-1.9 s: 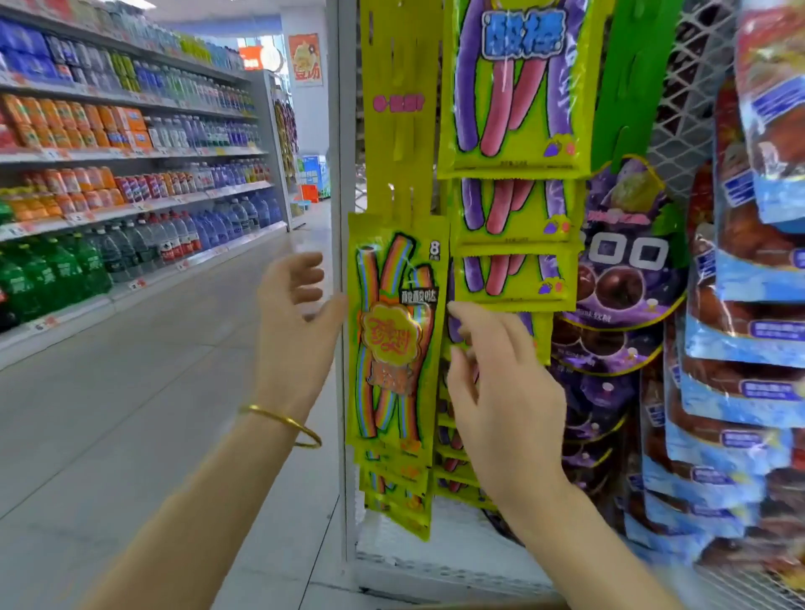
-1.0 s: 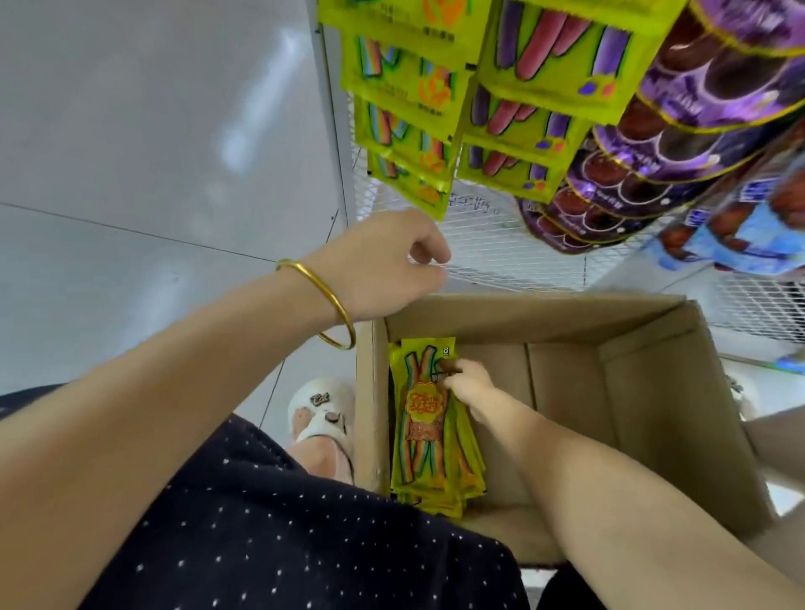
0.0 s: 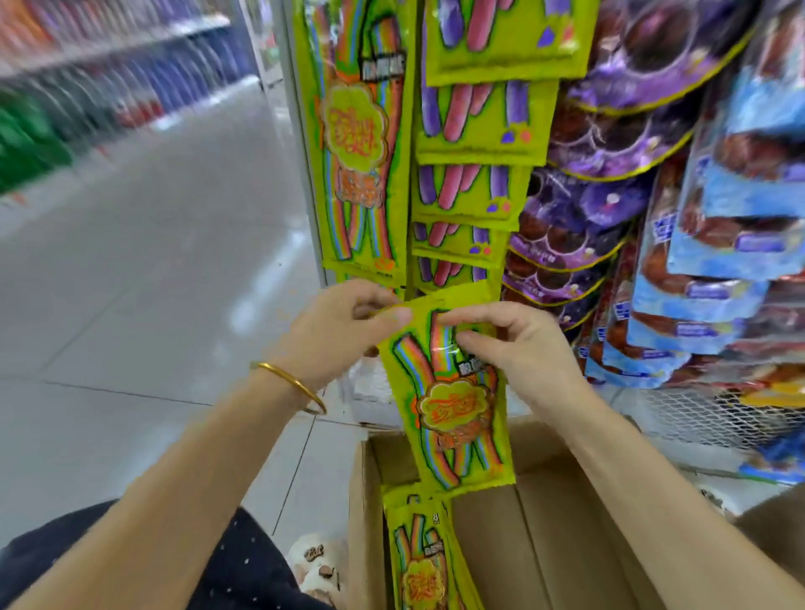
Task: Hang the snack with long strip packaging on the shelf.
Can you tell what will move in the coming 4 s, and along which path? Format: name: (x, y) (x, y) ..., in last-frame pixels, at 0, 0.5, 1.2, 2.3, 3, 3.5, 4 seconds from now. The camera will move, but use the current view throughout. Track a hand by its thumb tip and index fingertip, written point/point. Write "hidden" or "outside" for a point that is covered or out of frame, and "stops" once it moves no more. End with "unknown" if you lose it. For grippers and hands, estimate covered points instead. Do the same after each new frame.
yellow-green rainbow candy strip packet: (450, 392) (404, 177) (373, 5) (353, 112) (340, 171) stops
left hand: (407, 307)/(404, 312) outside outside outside outside (418, 435)/(421, 419) (396, 433)/(402, 420)
right hand: (455, 335)/(441, 320) (431, 10)/outside outside outside (465, 82)/(444, 9) (457, 513)/(456, 503) (442, 518)/(450, 507)

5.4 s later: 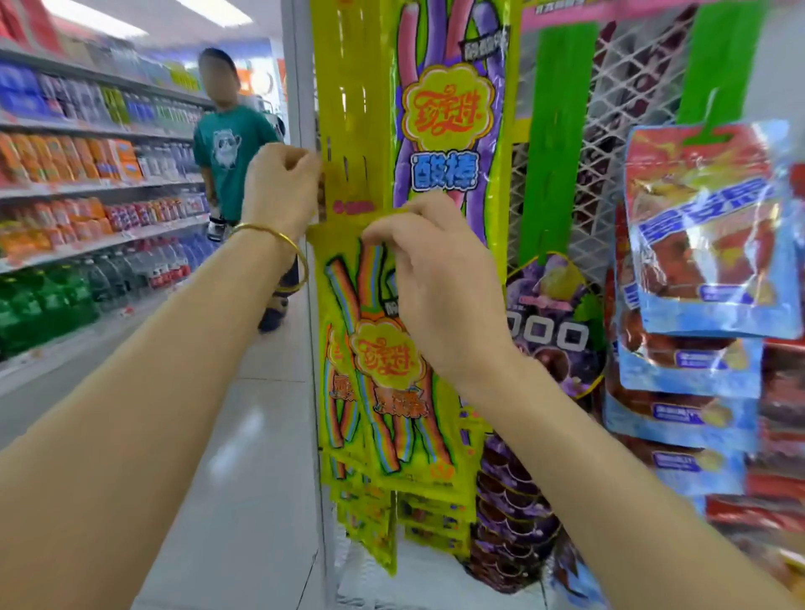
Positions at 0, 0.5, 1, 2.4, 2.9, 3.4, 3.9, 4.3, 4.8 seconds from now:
yellow-green rainbow candy strip packet: (392, 358) (376, 310) (365, 279) (350, 303) (348, 310) (358, 381) stops

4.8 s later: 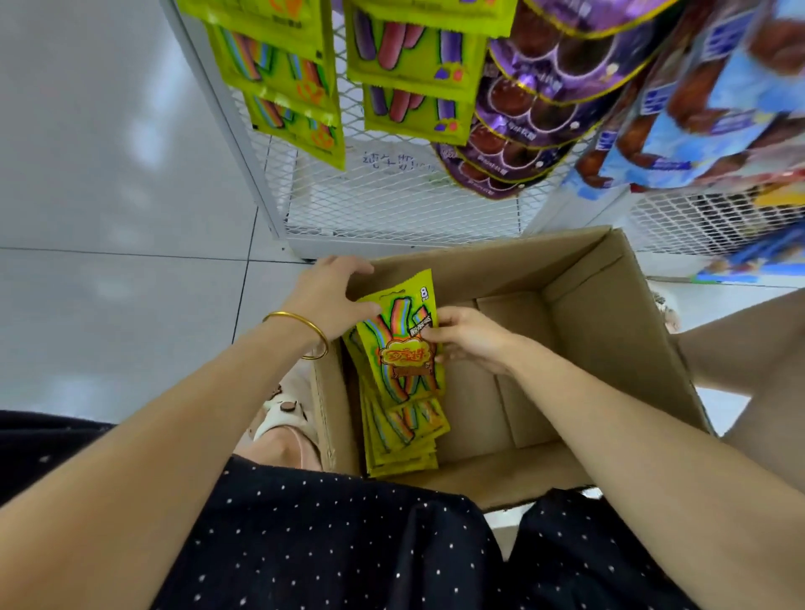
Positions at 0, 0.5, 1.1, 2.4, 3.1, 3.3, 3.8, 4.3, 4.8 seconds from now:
yellow-green rainbow candy strip packet: (401, 346) (512, 162) hidden hidden hidden hidden hidden hidden outside
left hand: (379, 305)/(376, 274) (466, 87)/(455, 72) unknown
right hand: (418, 334)/(411, 328) (544, 98)/(537, 56) unknown

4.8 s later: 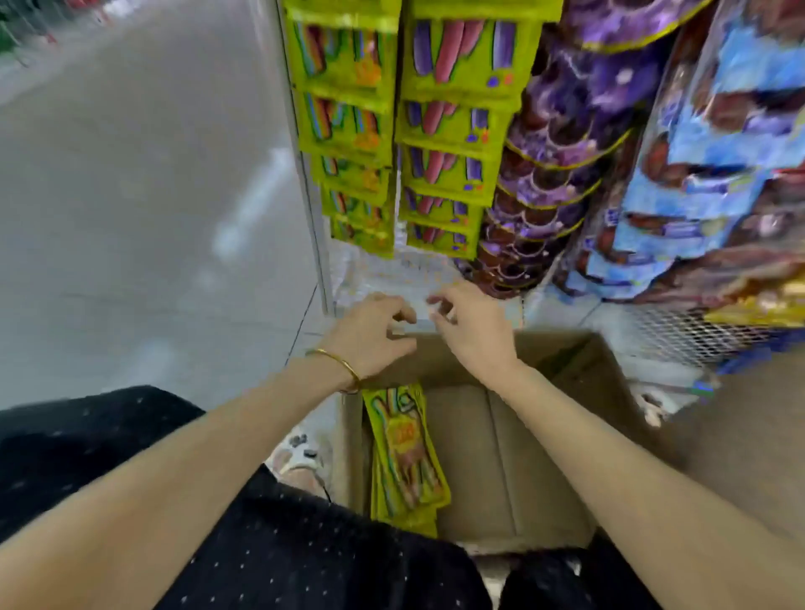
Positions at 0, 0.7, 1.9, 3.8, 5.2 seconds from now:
yellow-green rainbow candy strip packet: (406, 447) (388, 449) (469, 349) hidden hidden
left hand: (417, 340)/(414, 321) (386, 389)/(388, 371) (443, 315)/(418, 297) unknown
right hand: (434, 310)/(431, 297) (390, 449)/(406, 441) (486, 360)/(484, 347) unknown

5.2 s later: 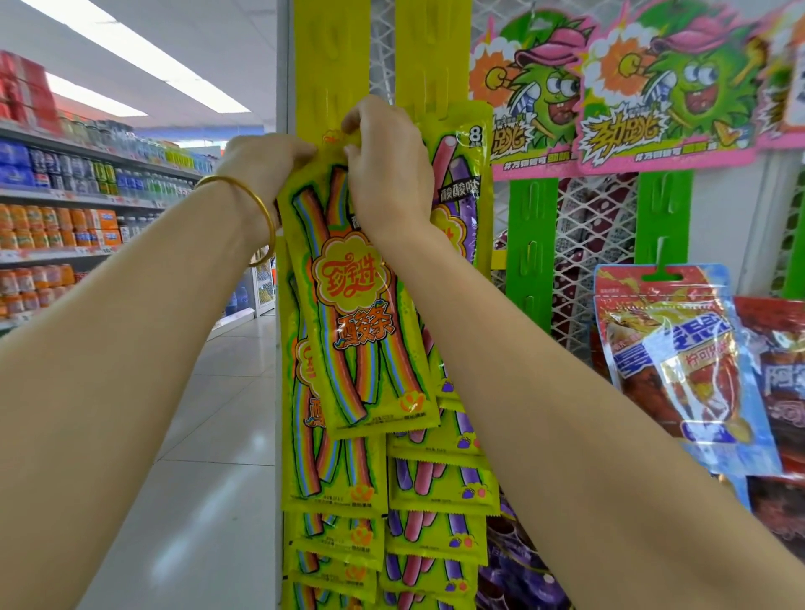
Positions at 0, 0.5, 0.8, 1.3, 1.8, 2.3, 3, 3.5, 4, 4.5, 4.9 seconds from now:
yellow-green rainbow candy strip packet: (355, 289) (349, 288) (339, 298) (346, 322) (333, 325) (337, 413) stops
yellow-green rainbow candy strip packet: outside outside outside outside outside outside outside outside outside outside (331, 309)
right hand: (362, 143)/(352, 124) (362, 148)/(353, 128) (363, 154)/(354, 140) (366, 168)/(355, 142) (362, 193)/(363, 158) (383, 554)/(386, 531) outside outside outside (416, 501)/(410, 462) (355, 185)/(354, 141)

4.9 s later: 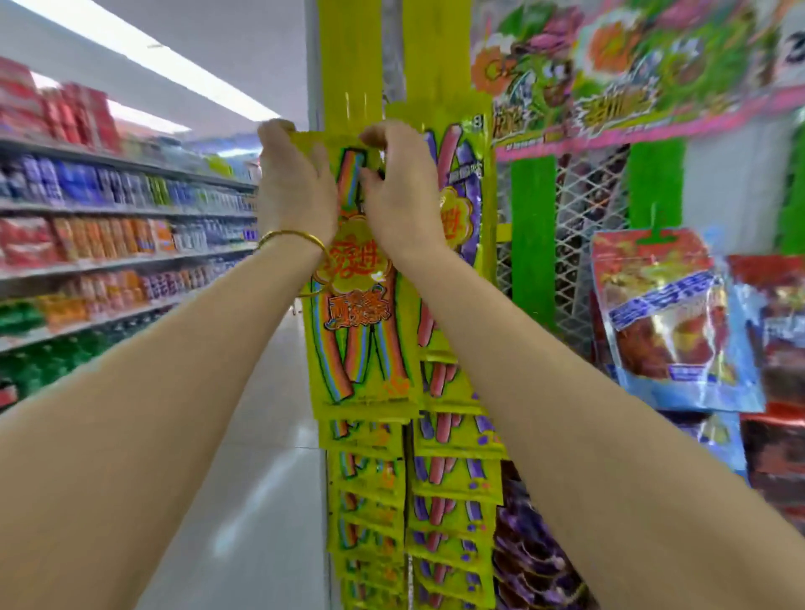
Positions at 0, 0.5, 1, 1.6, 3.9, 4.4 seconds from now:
yellow-green rainbow candy strip packet: (356, 270) (349, 194) (359, 203) (362, 190) (373, 199) (372, 213)
left hand: (309, 140)/(284, 121) (327, 92)/(312, 101) (324, 104)/(309, 112) (350, 67)/(333, 79) (339, 93)/(341, 78) (333, 123)/(356, 86)
right hand: (374, 173)/(372, 136) (372, 107)/(368, 71) (374, 113)/(369, 91) (368, 70)/(365, 56) (376, 84)/(370, 60) (376, 106)/(373, 80)

